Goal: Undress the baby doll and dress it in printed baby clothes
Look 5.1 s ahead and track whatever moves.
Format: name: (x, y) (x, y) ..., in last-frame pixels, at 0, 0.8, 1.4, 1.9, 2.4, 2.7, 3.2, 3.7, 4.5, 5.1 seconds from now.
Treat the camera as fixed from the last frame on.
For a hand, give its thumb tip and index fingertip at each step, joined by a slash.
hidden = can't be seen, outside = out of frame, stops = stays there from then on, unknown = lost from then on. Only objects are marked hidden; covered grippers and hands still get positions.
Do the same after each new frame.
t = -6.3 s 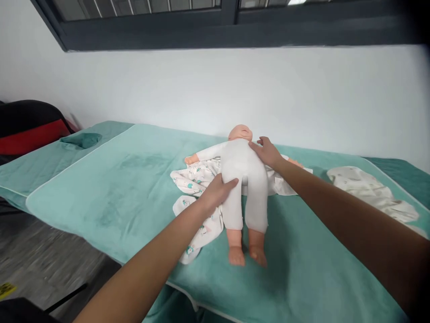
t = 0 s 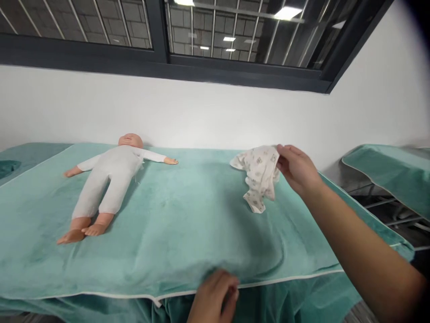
cream printed baby shirt: (259, 172) (191, 222) (96, 245) (140, 236) (163, 235) (175, 238) (192, 248) (196, 231) (201, 203) (199, 220)
cream printed baby pants: hidden (221, 205) (245, 201) (272, 215) (266, 209) (263, 208) (278, 220) stops
left hand: (238, 297)/(244, 296) (171, 212)/(175, 212) (70, 202)/(75, 211) (135, 195)/(138, 205) (165, 192)/(176, 186) (181, 197)/(192, 203) (208, 204)/(221, 209) (186, 183)/(198, 177) (138, 186)/(145, 178) (181, 207)/(186, 200)
right hand: (278, 147)/(282, 156) (202, 246)/(195, 231) (273, 214)/(265, 215) (285, 226)/(280, 216) (265, 225)/(265, 213) (264, 225)/(262, 210) (206, 216)/(205, 211) (213, 180)/(208, 179) (255, 183)/(244, 176) (212, 201)/(207, 192)

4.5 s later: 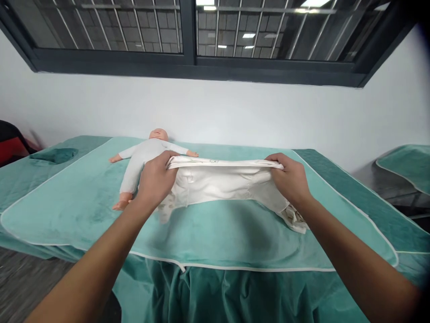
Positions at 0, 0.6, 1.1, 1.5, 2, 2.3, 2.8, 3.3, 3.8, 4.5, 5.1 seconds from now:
cream printed baby shirt: (225, 182) (219, 203) (218, 202) (218, 192) (218, 185) (218, 186) (217, 188) (216, 188) (222, 186) stops
left hand: (177, 163)/(181, 159) (204, 190)/(208, 185) (206, 182)/(200, 174) (208, 171)/(201, 164) (209, 166)/(202, 160) (209, 167)/(203, 164) (213, 172)/(208, 167) stops
right hand: (276, 169)/(264, 163) (231, 187)/(226, 180) (223, 183)/(228, 175) (225, 178)/(228, 166) (224, 170)/(228, 161) (225, 171)/(228, 165) (217, 174)/(219, 171) (219, 174)/(223, 168) (244, 173)/(240, 169) (269, 167)/(271, 171) (269, 166)/(274, 167)

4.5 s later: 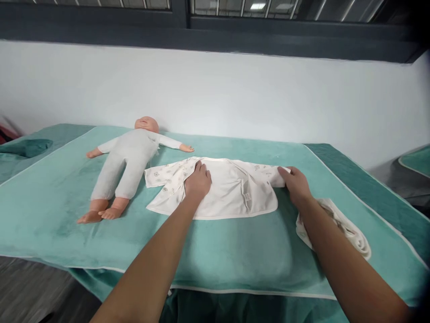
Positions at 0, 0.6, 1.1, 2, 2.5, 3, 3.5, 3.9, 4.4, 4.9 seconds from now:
right hand: (278, 168)/(280, 172) (277, 166)/(282, 167) (277, 166)/(281, 162) (256, 172)/(257, 166) (262, 172)/(260, 173) (256, 177)/(253, 176) (250, 177)/(249, 170) (239, 166)/(239, 163) (246, 161)/(244, 165) (248, 170)/(249, 165)

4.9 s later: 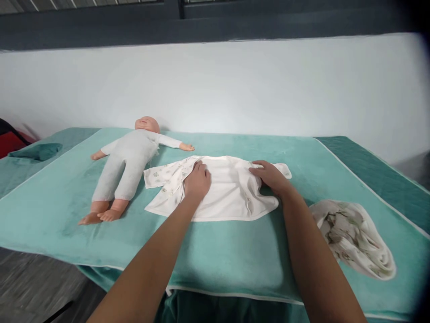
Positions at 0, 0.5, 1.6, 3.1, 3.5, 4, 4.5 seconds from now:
cream printed baby shirt: (222, 188) (222, 188) (223, 189) (210, 192) stops
right hand: (249, 168)/(251, 163) (259, 183)/(259, 174) (270, 205)/(270, 200) (223, 176)/(225, 165) (220, 191)/(222, 175) (217, 199)/(217, 182) (214, 206)/(213, 188)

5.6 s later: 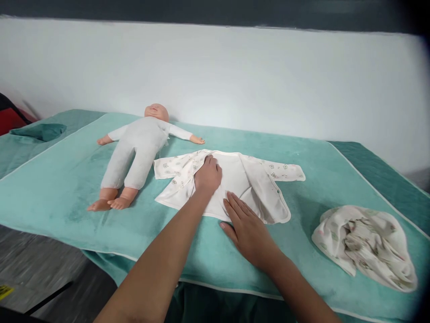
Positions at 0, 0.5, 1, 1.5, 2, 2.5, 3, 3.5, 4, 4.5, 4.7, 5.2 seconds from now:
left hand: (217, 165)/(218, 160) (217, 165)/(218, 161) (217, 165)/(218, 161) (217, 165)/(218, 161) (217, 165)/(218, 161) (216, 164)/(218, 160) (232, 189)/(233, 178) (216, 233)/(217, 213) (165, 205)/(167, 196) (185, 203)/(191, 205) (183, 202)/(189, 211) (178, 202)/(183, 212)
right hand: (224, 224)/(222, 201) (264, 226)/(254, 205) (268, 222)/(255, 212) (269, 223)/(261, 220) (267, 197)/(260, 187) (240, 191)/(244, 174) (250, 224)/(251, 199) (252, 246)/(251, 219) (206, 173)/(194, 164) (203, 161)/(207, 158) (199, 163)/(204, 157) (200, 164)/(201, 157)

